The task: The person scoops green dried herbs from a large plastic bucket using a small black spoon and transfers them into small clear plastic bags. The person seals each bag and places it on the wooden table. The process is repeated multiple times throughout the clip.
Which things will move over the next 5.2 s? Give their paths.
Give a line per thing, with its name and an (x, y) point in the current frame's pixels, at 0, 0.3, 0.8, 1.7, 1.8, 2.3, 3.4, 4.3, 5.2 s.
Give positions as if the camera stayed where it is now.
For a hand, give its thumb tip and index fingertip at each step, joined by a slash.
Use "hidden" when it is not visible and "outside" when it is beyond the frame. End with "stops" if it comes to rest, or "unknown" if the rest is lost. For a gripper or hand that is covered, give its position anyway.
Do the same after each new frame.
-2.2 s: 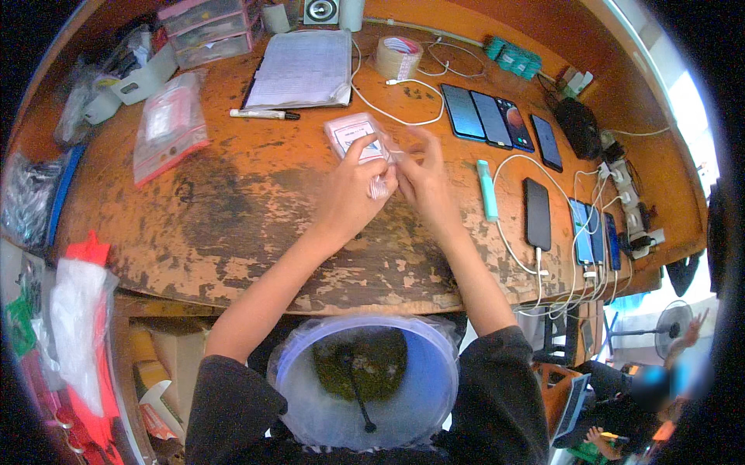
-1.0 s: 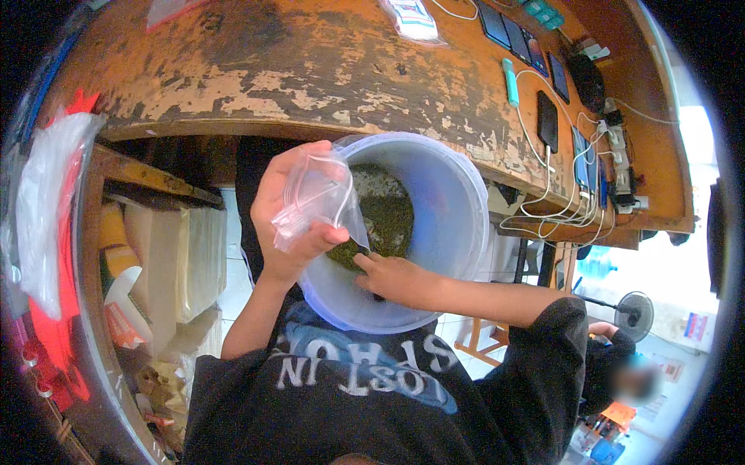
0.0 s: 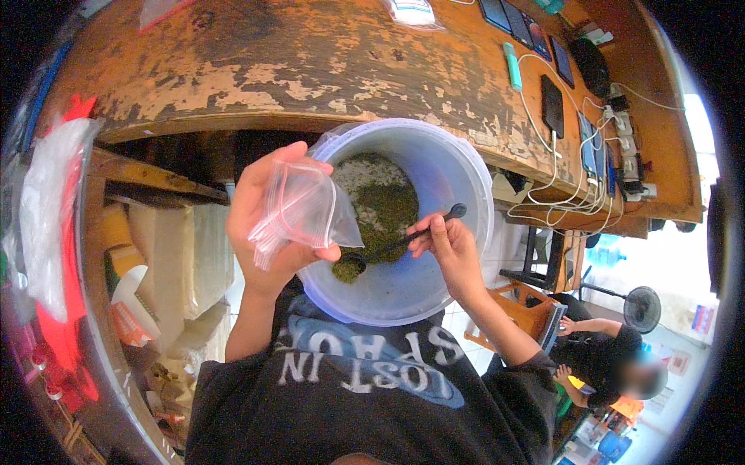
black long-handled spoon: (402, 242) (399, 243) (382, 206) (401, 235) (399, 237) (411, 231) (492, 202) (328, 192) (328, 192)
bunch of small clear zip bags: (268, 236) (254, 260) (239, 262) (232, 264) (227, 268) (248, 277) (333, 223) (351, 246) (390, 265)
small clear zip bag: (312, 207) (298, 222) (272, 218) (262, 220) (254, 224) (280, 235) (392, 217) (407, 231) (437, 259)
left hand: (347, 262)/(285, 140) (342, 270)/(267, 159) (311, 253)/(230, 164) (304, 255)/(222, 168) (301, 256)/(211, 171) (326, 269)/(247, 183) (383, 220)/(377, 208) (395, 226)/(390, 222) (426, 252)/(424, 255)
right hand: (437, 214)/(419, 227) (442, 207)/(423, 223) (396, 185)/(383, 200) (438, 194)/(422, 212) (434, 196)/(419, 216) (464, 191)/(441, 209) (555, 225)/(538, 227) (416, 243)/(423, 237) (437, 264)/(450, 268)

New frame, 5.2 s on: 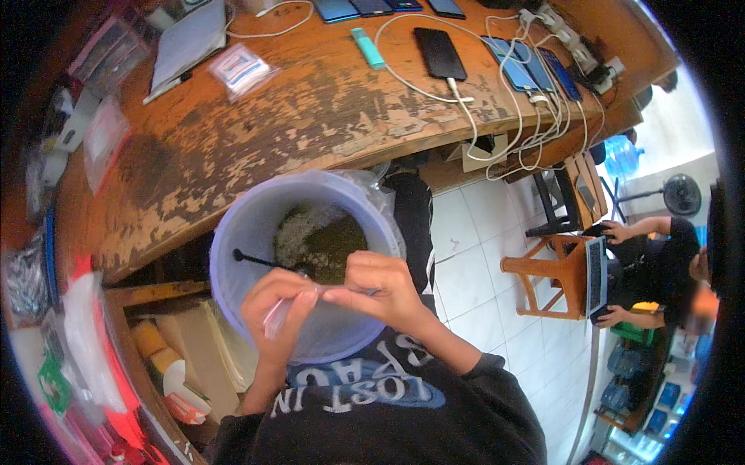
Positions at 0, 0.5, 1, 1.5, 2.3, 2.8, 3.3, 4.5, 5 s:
black long-handled spoon: (263, 263) (263, 263) (263, 263) (263, 263) (263, 263) (263, 263) hidden (352, 264) (346, 263)
bunch of small clear zip bags: (276, 316) (293, 267) (256, 271) (280, 278) (291, 313) (300, 318) (257, 322) (194, 347) (198, 342)
small clear zip bag: (329, 293) (432, 206) hidden hidden hidden hidden hidden hidden hidden
small clear zip bag: hidden hidden hidden hidden (292, 247) (266, 273) (262, 279) (199, 318) (204, 314)
left hand: (311, 293)/(311, 295) (304, 265)/(289, 215) (271, 263)/(259, 239) (317, 274)/(299, 241) (313, 292)/(304, 283) (307, 297)/(298, 304) (275, 296)/(242, 264) (229, 329)/(172, 292) (239, 327)/(175, 287)
right hand: (331, 297)/(355, 294) (458, 198)/(446, 197) (380, 150)/(388, 137) (402, 248)/(399, 231) (322, 289)/(323, 282) (308, 278)/(278, 270) (272, 276)/(270, 263) (327, 288)/(336, 290) (318, 265)/(331, 281)

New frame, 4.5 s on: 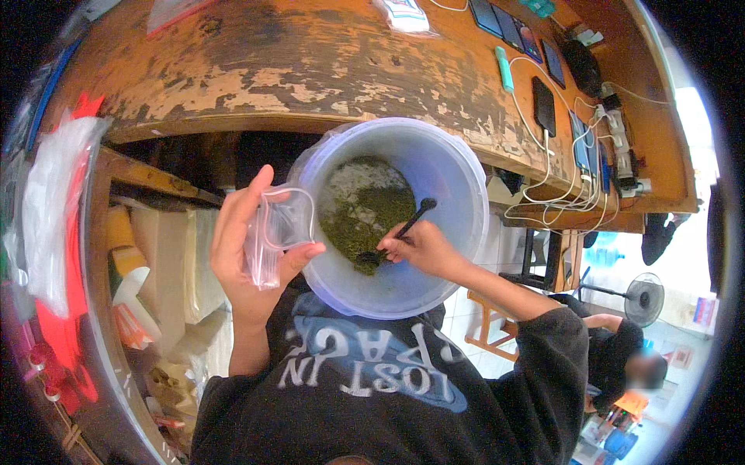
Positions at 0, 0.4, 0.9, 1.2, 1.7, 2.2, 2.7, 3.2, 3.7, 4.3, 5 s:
black long-handled spoon: (403, 230) (408, 226) (411, 223) (452, 206) (482, 216) (399, 202) (328, 193) stops
bunch of small clear zip bags: (261, 256) (279, 251) (294, 253) (318, 252) (370, 240) (344, 216) (350, 222) (372, 236) (406, 273) (410, 205) (356, 189)
small clear zip bag: (291, 219) (309, 216) (324, 218) (351, 219) (415, 201) (399, 212) (404, 217) (416, 229) (441, 254) (478, 206) hidden
left hand: (330, 247)/(264, 169) (347, 247)/(282, 164) (360, 245)/(299, 163) (373, 245)/(337, 167) (404, 236)/(404, 173) (387, 205)/(383, 202) (387, 209)/(385, 208) (401, 223)/(400, 219) (437, 254)/(433, 248) (441, 192)/(395, 125) (387, 186)/(353, 137)
right hand: (381, 243)/(382, 248) (403, 217)/(399, 237) (407, 215)/(400, 234) (476, 185)/(454, 202) (482, 211)/(461, 221) (440, 212)/(441, 196) (419, 225)/(421, 223) (421, 234)/(427, 231) (442, 254)/(450, 251) (488, 206)/(479, 198) (460, 191)/(458, 186)

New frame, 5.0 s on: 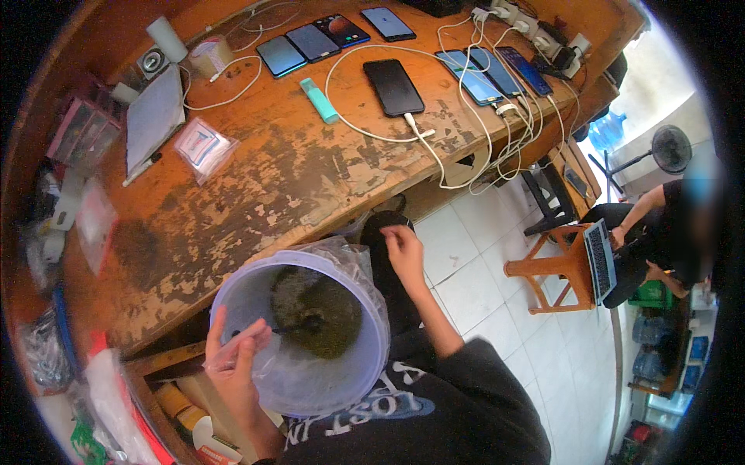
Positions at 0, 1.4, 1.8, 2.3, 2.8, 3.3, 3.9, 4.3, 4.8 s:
black long-handled spoon: (289, 329) (289, 329) (289, 329) (289, 329) (289, 329) (289, 329) (289, 329) (300, 330) (316, 332)
bunch of small clear zip bags: (236, 350) (288, 367) (332, 388) (362, 406) (292, 390) (285, 356) (212, 374) (203, 404) (203, 397)
small clear zip bag: hidden (283, 343) (272, 299) (276, 280) (260, 301) (283, 326) (218, 350) (210, 387) (211, 380)
left hand: (250, 338)/(222, 308) (296, 358)/(293, 362) (333, 361)/(311, 341) (367, 387)/(363, 367) (299, 360)/(269, 346) (288, 336)/(258, 312) (245, 359)/(192, 338) (242, 402)/(184, 366) (241, 397)/(185, 357)
right hand: (389, 233)/(386, 229) (305, 349)/(312, 344) (285, 301)/(296, 298) (277, 285)/(292, 286) (271, 294)/(282, 295) (293, 331)/(279, 327) (268, 316)/(275, 306) (286, 333)/(288, 323) (310, 335)/(321, 333)

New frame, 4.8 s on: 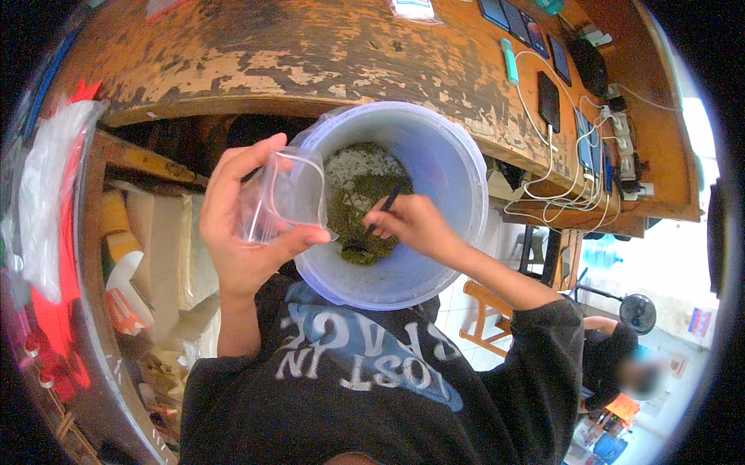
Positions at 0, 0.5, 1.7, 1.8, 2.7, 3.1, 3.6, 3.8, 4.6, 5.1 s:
black long-handled spoon: (375, 221) hidden (381, 230) (397, 223) (520, 205) (485, 220) hidden hidden hidden hidden
bunch of small clear zip bags: (257, 212) (266, 217) (265, 216) (264, 225) (354, 232) (348, 224) (325, 212) (338, 213) (335, 222) (362, 234)
small clear zip bag: (298, 192) (311, 197) (298, 202) (297, 198) (385, 213) (391, 207) (390, 208) (395, 209) (397, 214) (409, 227)
left hand: (335, 238)/(274, 139) (339, 240)/(283, 149) (328, 235)/(261, 143) (335, 239)/(264, 143) (385, 241)/(380, 176) (380, 222)/(385, 171) (376, 189)/(379, 190) (381, 198)/(383, 196) (376, 205)/(370, 207) (400, 218)/(392, 222)
right hand: (369, 219)/(374, 225) (346, 218)/(349, 215) (390, 204)/(383, 220) (401, 202)/(391, 222) (554, 191)/(525, 194) (492, 216)/(478, 231) (446, 207)/(442, 192) (422, 212)/(423, 201) (401, 220)/(404, 213) (400, 230)/(411, 228)

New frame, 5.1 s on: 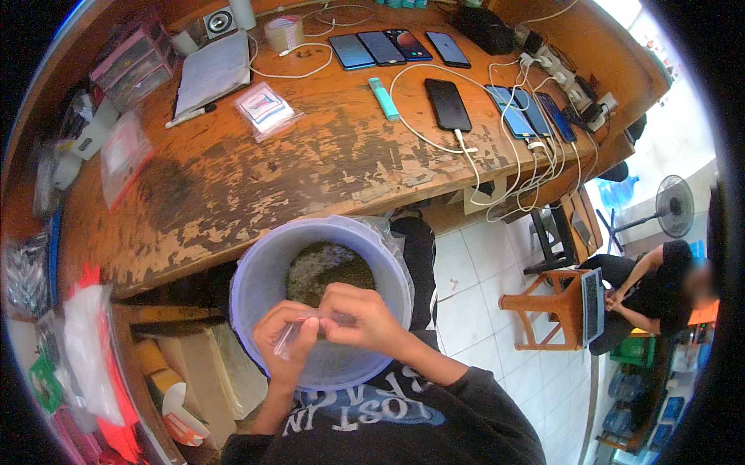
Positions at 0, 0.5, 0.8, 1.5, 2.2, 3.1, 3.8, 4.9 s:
black long-handled spoon: hidden hidden hidden hidden hidden (265, 328) (265, 328) (341, 267)
bunch of small clear zip bags: (286, 342) (298, 352) (295, 308) (255, 298) (315, 321) (326, 330) hidden (208, 312)
small clear zip bag: (326, 321) (348, 327) (429, 254) hidden hidden hidden hidden hidden
small clear zip bag: hidden hidden hidden hidden hidden (312, 310) (328, 299) (233, 321)
left hand: (312, 319)/(310, 323) (336, 333)/(335, 319) (315, 316)/(270, 265) (250, 293)/(246, 290) (313, 308)/(314, 295) (333, 341)/(327, 340) (350, 336)/(334, 318) (211, 327)/(212, 284)
right hand: (320, 326)/(329, 321) (350, 326)/(349, 313) (458, 252)/(444, 253) (389, 197)/(392, 184) (337, 309)/(327, 288) (346, 339)/(347, 333) (360, 325)/(338, 307) (351, 291)/(353, 291)

